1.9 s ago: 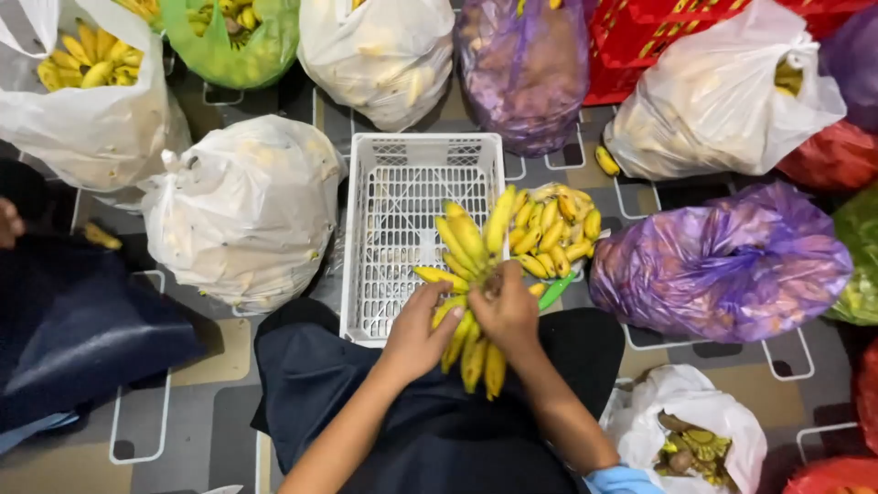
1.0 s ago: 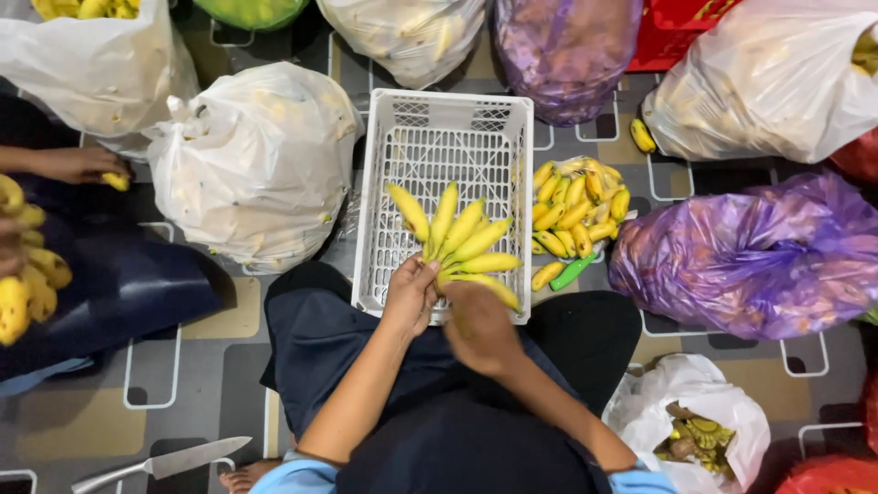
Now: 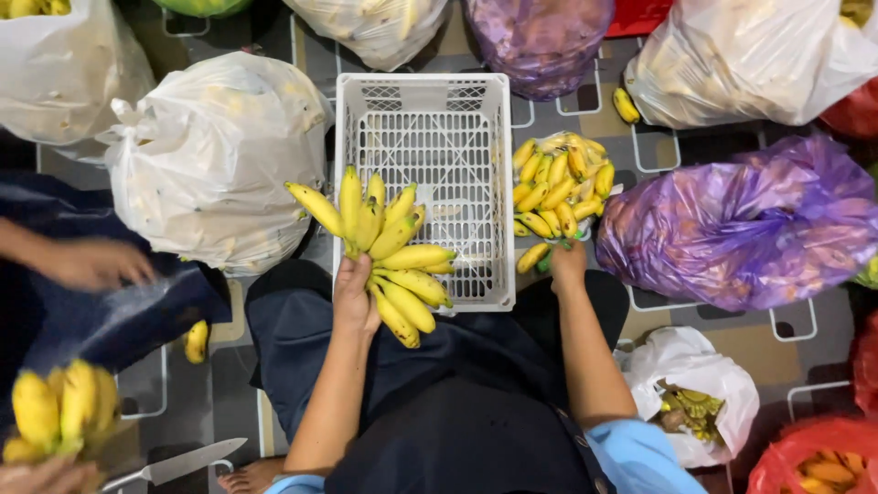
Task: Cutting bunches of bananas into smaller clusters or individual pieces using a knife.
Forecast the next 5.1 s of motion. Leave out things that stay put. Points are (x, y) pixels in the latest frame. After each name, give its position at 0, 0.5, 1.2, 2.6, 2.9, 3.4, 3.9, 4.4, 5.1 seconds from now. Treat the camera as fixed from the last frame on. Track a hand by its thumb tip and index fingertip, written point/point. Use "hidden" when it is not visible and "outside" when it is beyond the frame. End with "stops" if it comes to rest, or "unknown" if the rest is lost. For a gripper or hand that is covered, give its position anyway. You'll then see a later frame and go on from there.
bunch of small yellow bananas: (380, 250) (385, 227) (443, 215) (433, 213) (424, 230) (427, 240) (419, 215) (439, 234) (439, 237)
green-handled knife: (565, 247) (564, 245) (574, 249) (423, 228) (448, 205) (434, 226) (456, 216) (439, 201) (430, 227)
left hand: (365, 254)/(364, 233) (375, 238)/(352, 220) (429, 233)/(423, 212) (424, 235)/(410, 223) (418, 242)/(405, 230) (416, 244)/(405, 235) (419, 219)/(408, 205) (431, 243)/(427, 233) (431, 249)/(421, 240)
right hand: (560, 244)/(569, 238) (554, 236)/(560, 234) (558, 319)/(567, 306) (438, 269)/(448, 245) (463, 251)/(466, 249) (454, 253)/(447, 264) (469, 256)/(473, 247) (452, 241)/(462, 237) (448, 255)/(448, 266)

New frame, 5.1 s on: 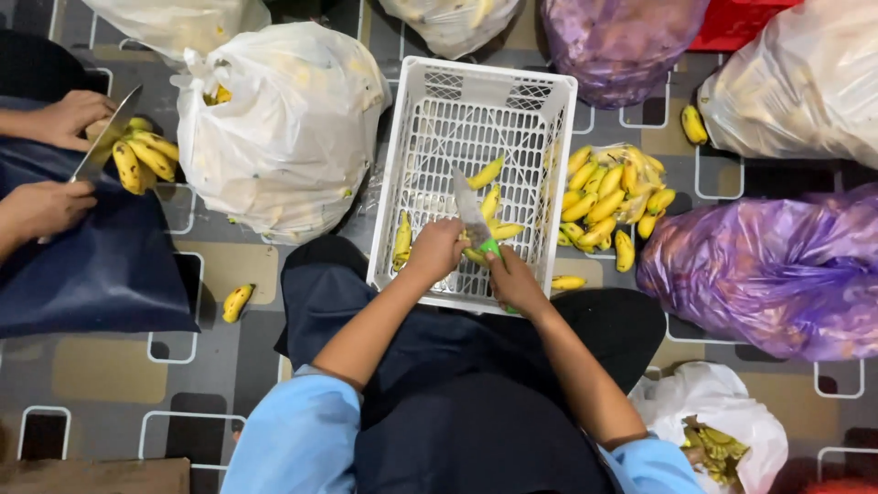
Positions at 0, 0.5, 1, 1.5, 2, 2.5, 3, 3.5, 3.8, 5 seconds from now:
bunch of small yellow bananas: (480, 233) (481, 218) (477, 217) (478, 221) (473, 227) (462, 236) (437, 261) (457, 226) (478, 217) (457, 236)
green-handled knife: (476, 222) (489, 201) (518, 185) (550, 170) (531, 164) (536, 181) (434, 245) (496, 211) (466, 218) (468, 204)
left hand: (470, 244)/(461, 234) (466, 228)/(460, 215) (464, 231)/(458, 219) (458, 235)/(457, 226) (453, 241)/(450, 232) (438, 249)/(434, 239) (444, 261)/(423, 244) (444, 245)/(430, 229) (460, 238)/(448, 222) (441, 247)/(426, 235)
right hand: (489, 253)/(486, 264) (493, 254)/(500, 239) (509, 240)/(524, 223) (534, 234)/(535, 229) (519, 235)/(521, 227) (512, 247)/(520, 238) (454, 285)/(465, 279) (494, 276)/(503, 259) (475, 269)/(492, 257) (480, 259)/(494, 249)

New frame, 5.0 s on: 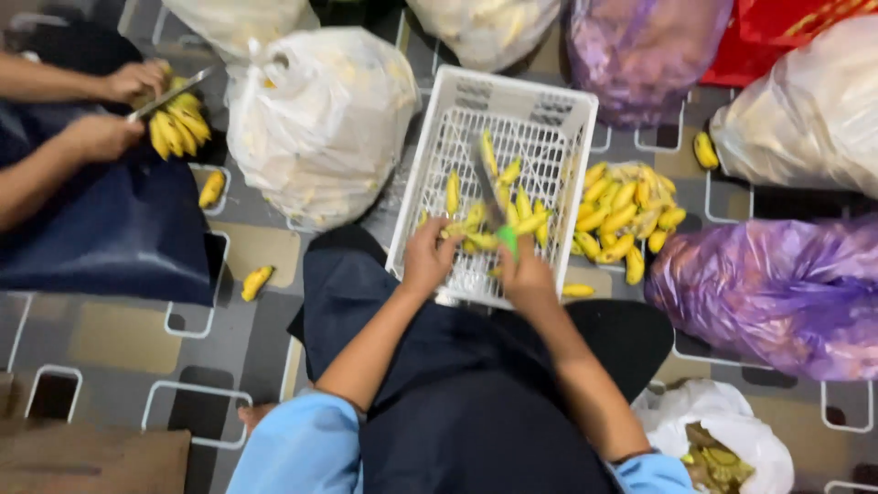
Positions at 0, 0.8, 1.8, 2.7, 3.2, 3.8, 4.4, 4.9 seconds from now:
bunch of small yellow bananas: (480, 229) (484, 201) (532, 218) (479, 234) (510, 280) (525, 288) (452, 272) (452, 293)
green-handled knife: (494, 199) (563, 239) (629, 233) (531, 280) (505, 240) stops
small cluster of bananas: hidden hidden hidden hidden hidden hidden (514, 277) (559, 287)
left hand: (465, 237)/(452, 226) (444, 206)/(438, 201) (526, 261)/(511, 220) (455, 253)/(472, 224) (476, 281)/(493, 282) (491, 263)/(483, 279) (481, 254)/(481, 267) (468, 292)/(474, 290)
right hand: (501, 251)/(514, 245) (545, 235)/(553, 228) (553, 252)/(569, 250) (534, 310)/(539, 278) (532, 301)/(537, 226) (539, 242)/(546, 232) (531, 244)/(517, 259) (572, 265)/(570, 266)

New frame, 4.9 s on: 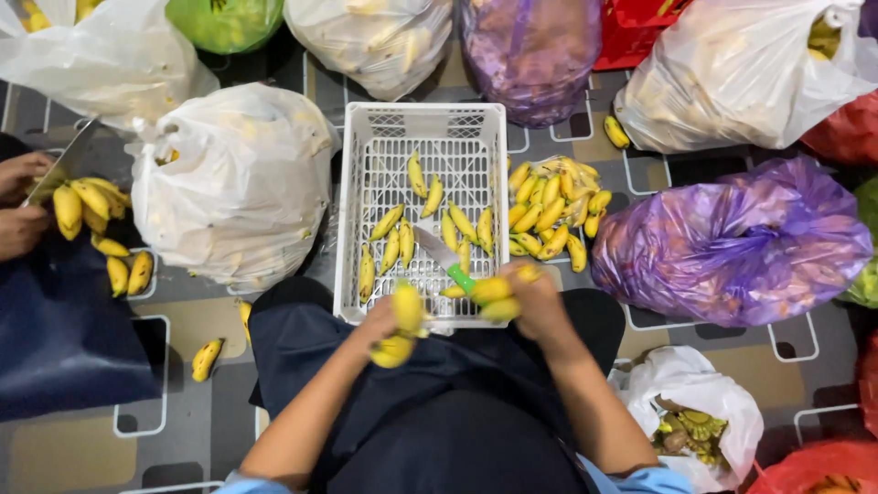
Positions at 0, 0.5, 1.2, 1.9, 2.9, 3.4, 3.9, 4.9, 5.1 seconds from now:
bunch of small yellow bananas: (399, 327) (369, 241) (388, 210) (348, 210) (413, 200) (369, 243) (450, 289) hidden hidden
green-handled knife: (447, 261) (447, 261) (441, 259) (447, 255) (462, 253) (444, 255) (411, 258) stops
small cluster of bananas: (499, 295) (559, 179) hidden hidden hidden hidden hidden hidden hidden
left hand: (414, 322)/(421, 317) (340, 250)/(351, 254) (364, 243)/(362, 233) (321, 249)/(324, 245) (389, 225)/(385, 227) (354, 241)/(353, 236) (438, 290)/(430, 272) (508, 312)/(513, 295) (508, 314)/(512, 299)
right hand: (506, 271)/(505, 272) (556, 168)/(560, 165) (450, 298)/(462, 275) (458, 304)/(472, 288) (436, 293)/(442, 284) (443, 291)/(451, 271) (461, 295)/(469, 263) (744, 479)/(757, 473) outside

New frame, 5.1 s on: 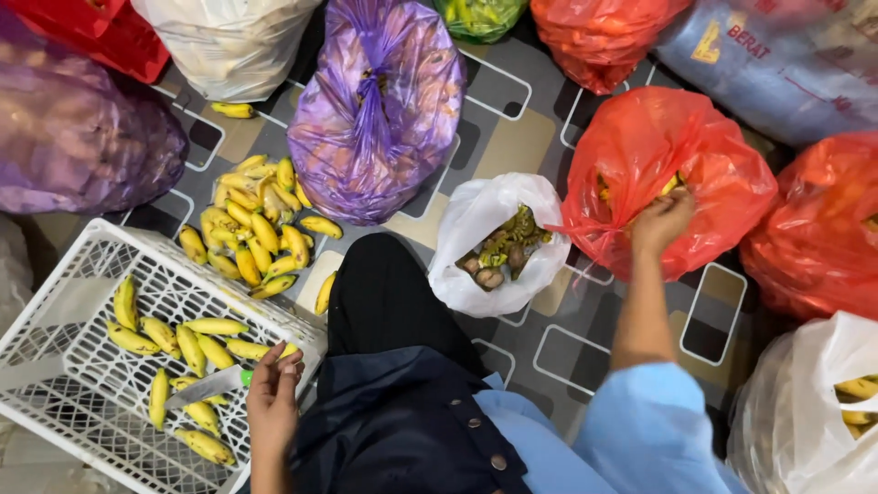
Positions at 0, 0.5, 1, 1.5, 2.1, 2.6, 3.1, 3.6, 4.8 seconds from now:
bunch of yellow bananas with thick stem: (667, 189) (661, 200) (695, 205) hidden outside outside outside outside outside
left hand: (286, 366)/(283, 346) (289, 384)/(283, 370) (281, 392)/(275, 377) (285, 396)/(281, 368) outside/(171, 457) outside/(151, 467) outside/(171, 461) outside outside
right hand: (679, 193)/(682, 197) (664, 196)/(704, 187) (705, 206)/(762, 201) (669, 263)/(720, 198) (220, 471)/(158, 442) outside (159, 442)/(147, 425) outside (194, 455)/(186, 446)

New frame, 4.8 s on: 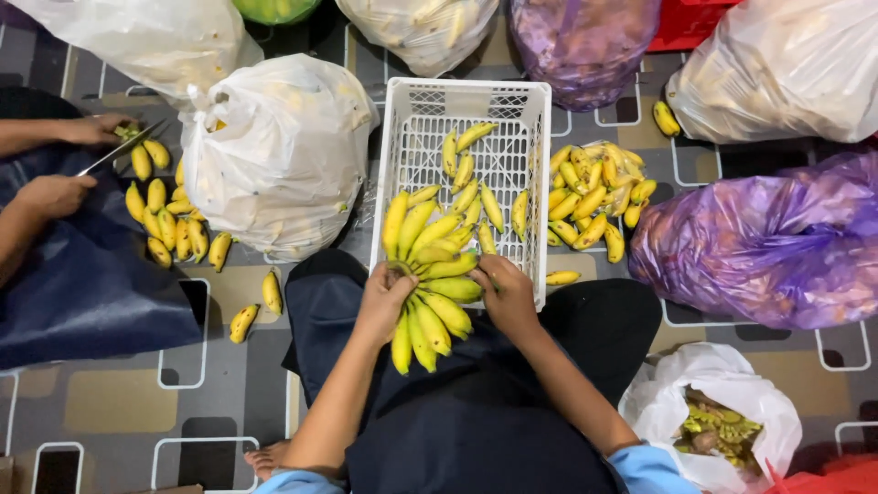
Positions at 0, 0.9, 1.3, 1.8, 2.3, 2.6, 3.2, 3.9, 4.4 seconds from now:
green-handled knife: hidden (508, 209) (460, 227) (516, 215) (464, 218) (581, 193) (477, 246) (451, 221) (451, 226)
bunch of yellow bananas with thick stem: (428, 277) (383, 256) (432, 225) (450, 224) (447, 233) (452, 224) (459, 231) (451, 239) (464, 232)
left hand: (414, 273)/(407, 267) (383, 280)/(360, 243) (422, 266)/(420, 240) (438, 264)/(436, 234) (442, 264)/(433, 236) (445, 257)/(433, 232) (445, 267)/(435, 246) (438, 277)/(432, 249) (449, 268)/(439, 243)
right hand: (472, 271)/(473, 261) (505, 257)/(518, 244) (471, 281)/(480, 255) (514, 276)/(527, 253) (475, 264)/(479, 259) (531, 263)/(532, 260) (461, 272)/(475, 256) (472, 270)/(474, 267) (467, 275)/(482, 271)

